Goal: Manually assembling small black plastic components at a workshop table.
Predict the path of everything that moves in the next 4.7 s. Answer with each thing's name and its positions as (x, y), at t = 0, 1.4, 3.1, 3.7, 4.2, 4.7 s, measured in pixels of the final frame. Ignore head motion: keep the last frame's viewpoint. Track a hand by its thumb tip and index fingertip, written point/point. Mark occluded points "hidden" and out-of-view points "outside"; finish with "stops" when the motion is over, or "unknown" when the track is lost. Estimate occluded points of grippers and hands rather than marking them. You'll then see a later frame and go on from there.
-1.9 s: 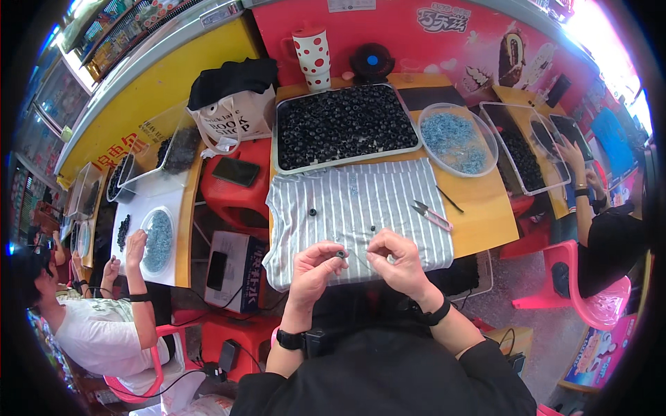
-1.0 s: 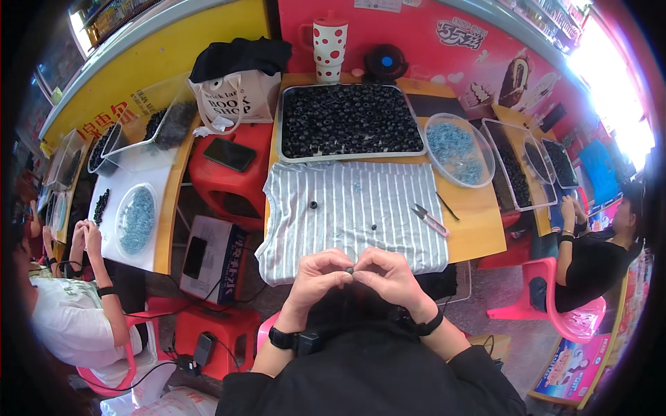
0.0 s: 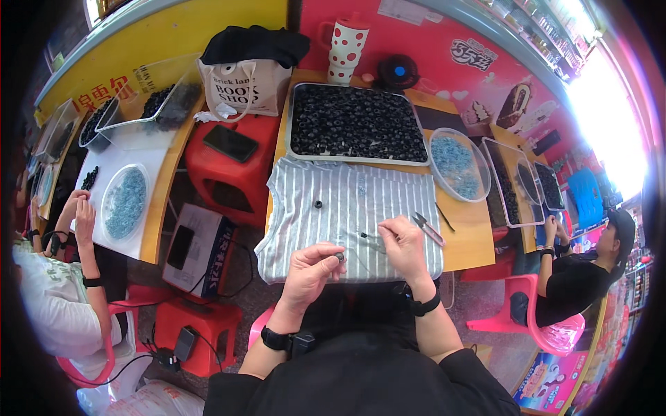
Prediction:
black plastic cap: (339, 257) (340, 257) (349, 262) (332, 266) (334, 250) (327, 246)
left hand: (335, 260)/(340, 250) (334, 258)/(342, 248) (342, 264)/(348, 246) (327, 266)/(333, 259) (325, 249)/(337, 247) (317, 248)/(330, 248)
right hand: (380, 232)/(380, 227) (352, 262)/(352, 260) (347, 271)/(348, 255) (336, 271)/(334, 260) (344, 254)/(344, 249) (342, 255)/(343, 252)

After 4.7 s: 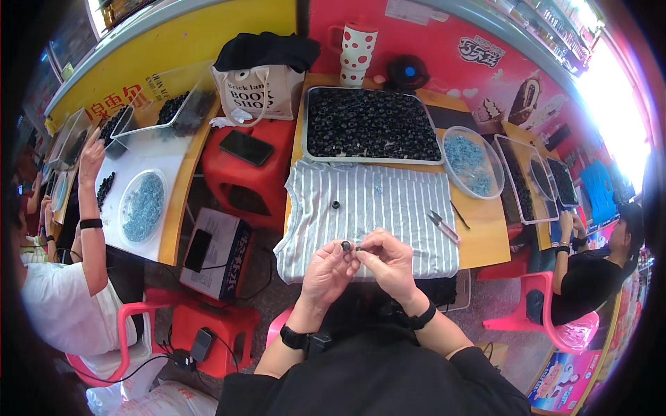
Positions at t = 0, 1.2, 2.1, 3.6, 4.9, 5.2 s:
black plastic cap: (346, 245) (358, 255) (358, 252) (369, 242) (414, 249) (414, 251)
left hand: (336, 247)/(348, 247) (348, 254)/(356, 253) (349, 249)/(359, 247) (362, 243)/(368, 236) (405, 253)/(410, 239) (406, 255)/(411, 243)
right hand: (360, 253)/(361, 250) (362, 263)/(357, 250) (366, 256)/(361, 248) (380, 242)/(380, 233) (414, 255)/(417, 246) (413, 258)/(416, 250)

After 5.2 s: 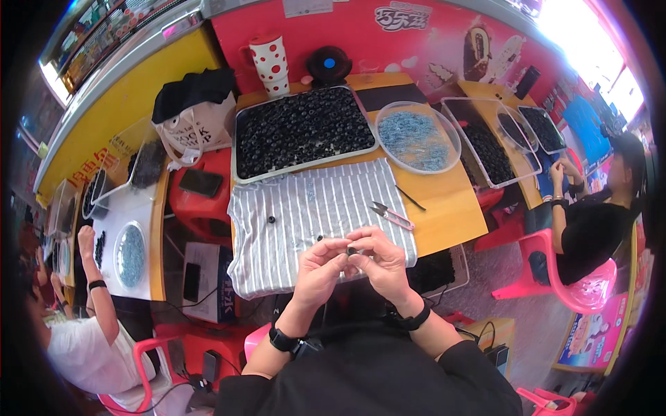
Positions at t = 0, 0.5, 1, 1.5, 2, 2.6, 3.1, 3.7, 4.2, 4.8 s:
black plastic cap: (351, 251) (354, 250) (354, 248) (351, 251) (351, 250) (352, 250) (377, 234) (494, 210) (531, 200) hidden
black plastic cap: (271, 219) (271, 219) (271, 219) (276, 222) (294, 233) (295, 235) (279, 236) (274, 236) (273, 237) (286, 235)
left hand: (343, 256)/(348, 243) (348, 255)/(353, 244) (319, 245)/(317, 233) (281, 227)/(278, 220) (298, 237)/(280, 214) (301, 241)/(284, 219) (284, 242)/(270, 225) (276, 243)/(273, 231) (274, 243)/(273, 233) (289, 240)/(287, 231)
right hand: (351, 258)/(350, 250) (357, 258)/(353, 250) (357, 256)/(355, 248) (353, 258)/(352, 250) (354, 257)/(353, 250) (354, 257)/(352, 249) (389, 238)/(389, 230) (522, 201)/(525, 202) (530, 204)/(539, 206) (540, 189)/(542, 185)

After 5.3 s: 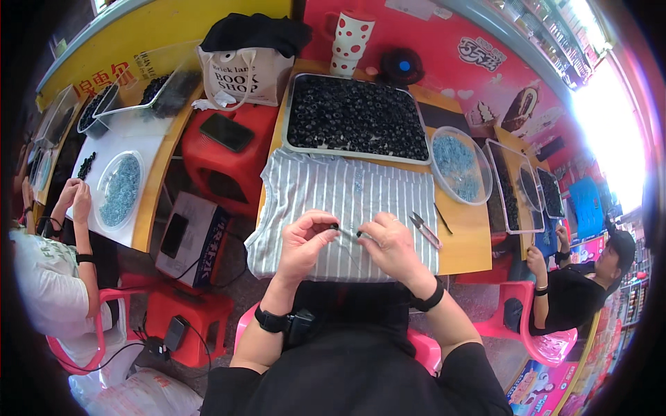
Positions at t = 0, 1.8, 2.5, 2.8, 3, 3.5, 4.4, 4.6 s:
black plastic cap: (335, 227) (343, 246) (347, 244) (349, 246) (350, 248) (353, 258) hidden hidden
small black plastic insert: (359, 234) hidden (356, 247) (355, 248) (355, 249) hidden hidden hidden
left hand: (333, 232)/(335, 220) (338, 248)/(344, 239) (339, 243)/(347, 235) (340, 244)/(347, 236) (342, 247)/(349, 239) (345, 255)/(353, 235) (341, 252)/(351, 237) (337, 249)/(347, 236)
right hand: (366, 240)/(366, 232) (366, 238)/(365, 234) (359, 251)/(355, 243) (359, 253)/(357, 246) (357, 254)/(357, 248) (357, 267)/(355, 255) (424, 247)/(425, 238) (507, 198)/(512, 190)

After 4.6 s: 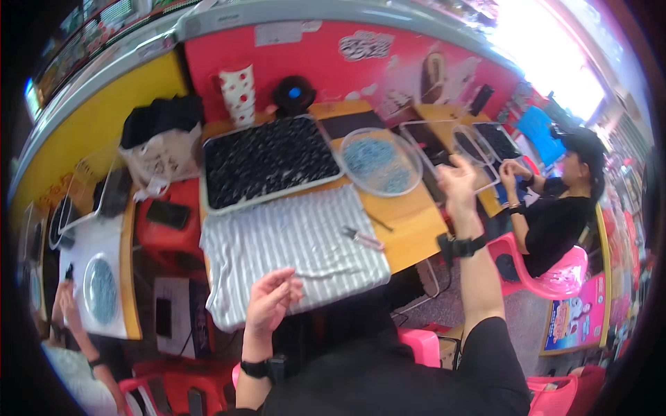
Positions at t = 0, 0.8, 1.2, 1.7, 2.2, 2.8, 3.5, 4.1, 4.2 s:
handful of black plastic parts: hidden hidden hidden hidden (266, 184) (319, 227) (314, 233) stops
left hand: (286, 285)/(292, 271) (263, 265)/(264, 259) (265, 264)/(267, 258) (266, 266)/(268, 259) (266, 263)/(268, 258) (263, 264)/(265, 257) (259, 269)/(261, 263) (298, 279)/(296, 272) (298, 279)/(296, 271)
right hand: (438, 173)/(442, 163) (296, 231)/(294, 224) (291, 189)/(293, 173) (260, 200)/(265, 193) (258, 191)/(271, 189) (313, 236)/(318, 228) (346, 250)/(340, 241) (339, 263)/(337, 259) (339, 261)/(338, 257)

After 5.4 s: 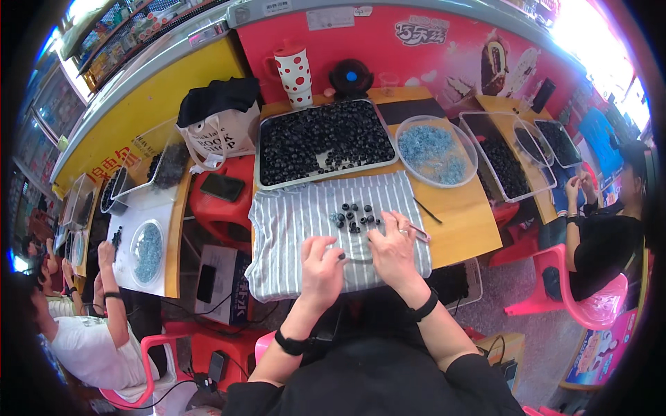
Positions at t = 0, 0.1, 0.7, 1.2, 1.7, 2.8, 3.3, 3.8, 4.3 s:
black plastic cap: (341, 256) (316, 253) (268, 261) (301, 262) (310, 258) (368, 256) (336, 252) (315, 252) (314, 254)
small black plastic insert: hidden hidden hidden hidden (371, 237) hidden hidden (351, 265) hidden
left hand: (338, 259)/(337, 249) (325, 259)/(320, 251) (311, 268)/(310, 253) (335, 273)/(337, 261) (340, 266)/(344, 257) (334, 265)/(337, 255) (338, 264)/(343, 254) (341, 267)/(346, 257) (344, 269)/(350, 260)
right hand: (373, 245)/(372, 236) (372, 245)/(373, 238) (342, 245)/(340, 240) (345, 270)/(343, 265) (379, 242)/(378, 235) (349, 265)/(348, 261) (359, 267)/(357, 261) (354, 269)/(355, 264) (355, 271)/(356, 267)

